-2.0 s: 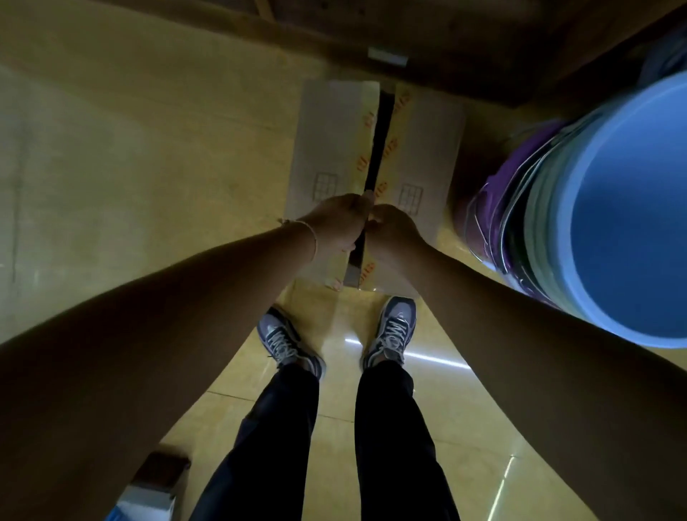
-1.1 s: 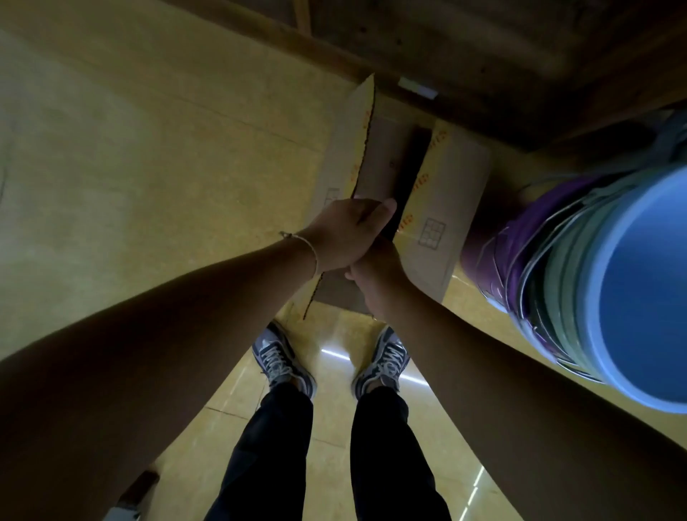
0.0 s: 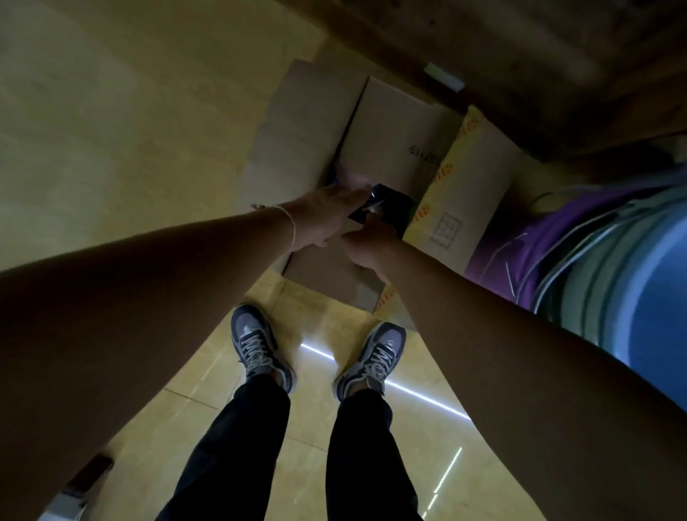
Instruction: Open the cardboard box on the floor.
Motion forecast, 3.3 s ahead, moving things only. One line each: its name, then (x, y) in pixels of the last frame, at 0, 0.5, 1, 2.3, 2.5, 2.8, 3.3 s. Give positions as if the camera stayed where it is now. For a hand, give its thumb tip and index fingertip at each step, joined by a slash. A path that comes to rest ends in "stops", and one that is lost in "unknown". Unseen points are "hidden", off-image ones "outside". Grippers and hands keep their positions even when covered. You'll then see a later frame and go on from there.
cardboard box: (381, 199) (404, 210) (427, 222) (414, 210) (417, 208) (411, 210) (413, 215)

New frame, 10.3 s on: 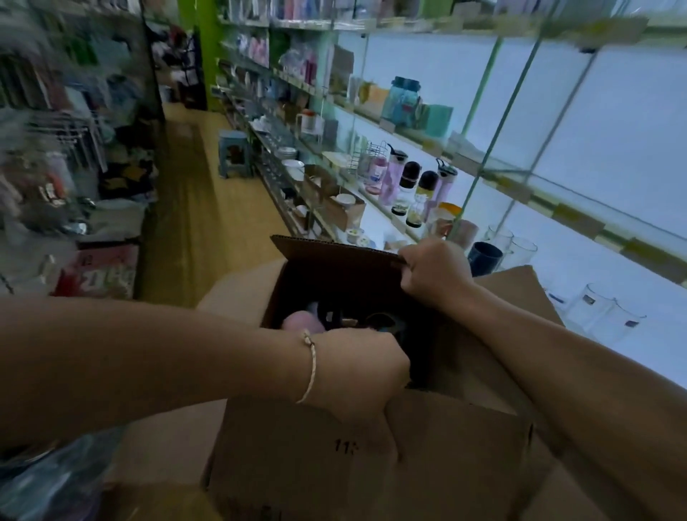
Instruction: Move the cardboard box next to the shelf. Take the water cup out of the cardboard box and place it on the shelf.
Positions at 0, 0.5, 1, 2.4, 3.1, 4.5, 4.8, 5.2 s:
cardboard box: (360, 376) (319, 312) (321, 288) (296, 369) (293, 370) (295, 381) (295, 385) (293, 370)
right hand: (403, 263)/(405, 263) (334, 224)/(336, 225) (307, 233)/(306, 236) (298, 334)/(297, 334) (299, 342)/(300, 343) (298, 399)/(296, 400) (287, 382)/(289, 382) (284, 350)/(285, 334)

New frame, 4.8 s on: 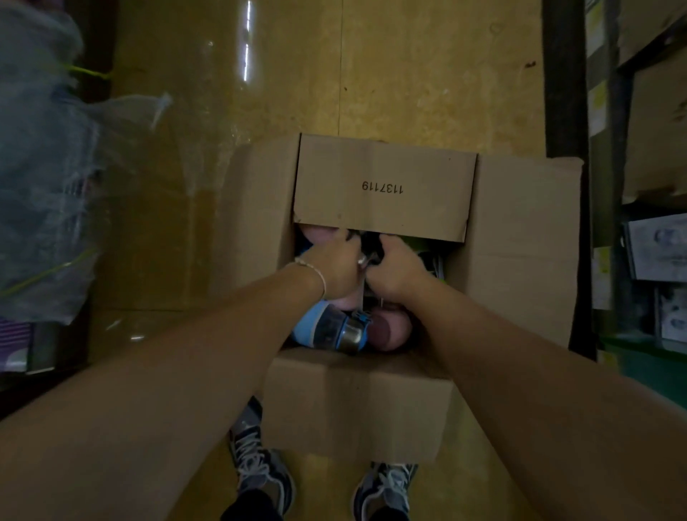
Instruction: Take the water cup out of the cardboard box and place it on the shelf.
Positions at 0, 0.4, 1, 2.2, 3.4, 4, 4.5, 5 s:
cardboard box: (376, 277) (380, 262) (372, 263) (376, 271) stops
pink glass water bottle with steel lid: (321, 235) (321, 235) (321, 235) (338, 246) (407, 289) hidden hidden hidden
left hand: (355, 267)/(355, 253) (365, 195)/(361, 152) (357, 164)/(351, 126) (323, 235)/(346, 208) (394, 335)/(347, 272) unknown
right hand: (359, 268)/(367, 257) (373, 189)/(394, 126) (388, 184)/(408, 132) (348, 275)/(361, 272) (347, 320)/(386, 293) unknown

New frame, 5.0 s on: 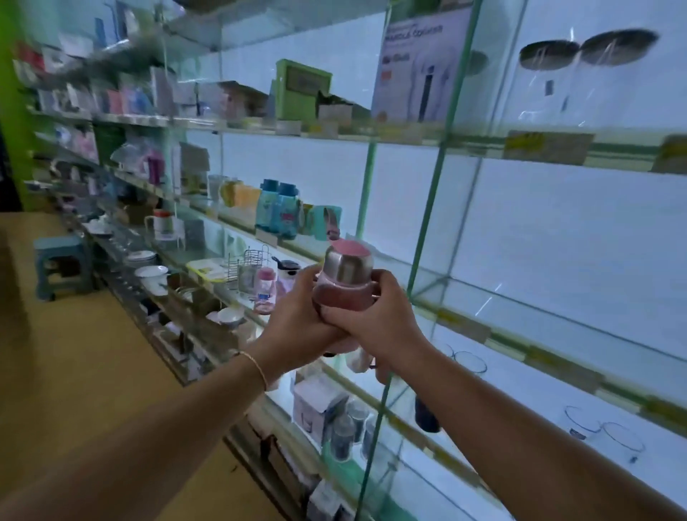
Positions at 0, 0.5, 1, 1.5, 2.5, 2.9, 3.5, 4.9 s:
pink glass water bottle with steel lid: (345, 290) (477, 260) (494, 268) (483, 266) (485, 262) (491, 258) stops
left hand: (360, 331)/(340, 272) (491, 289)/(472, 249) (508, 289)/(486, 262) (501, 285)/(476, 262) (481, 294)/(473, 253) (386, 315)/(378, 272) (192, 516)/(177, 514) outside
right hand: (320, 309)/(357, 276) (466, 273)/(493, 249) (488, 271)/(508, 255) (480, 269)/(496, 257) (486, 263)/(500, 257) (379, 292)/(389, 283) (252, 497)/(258, 487) outside

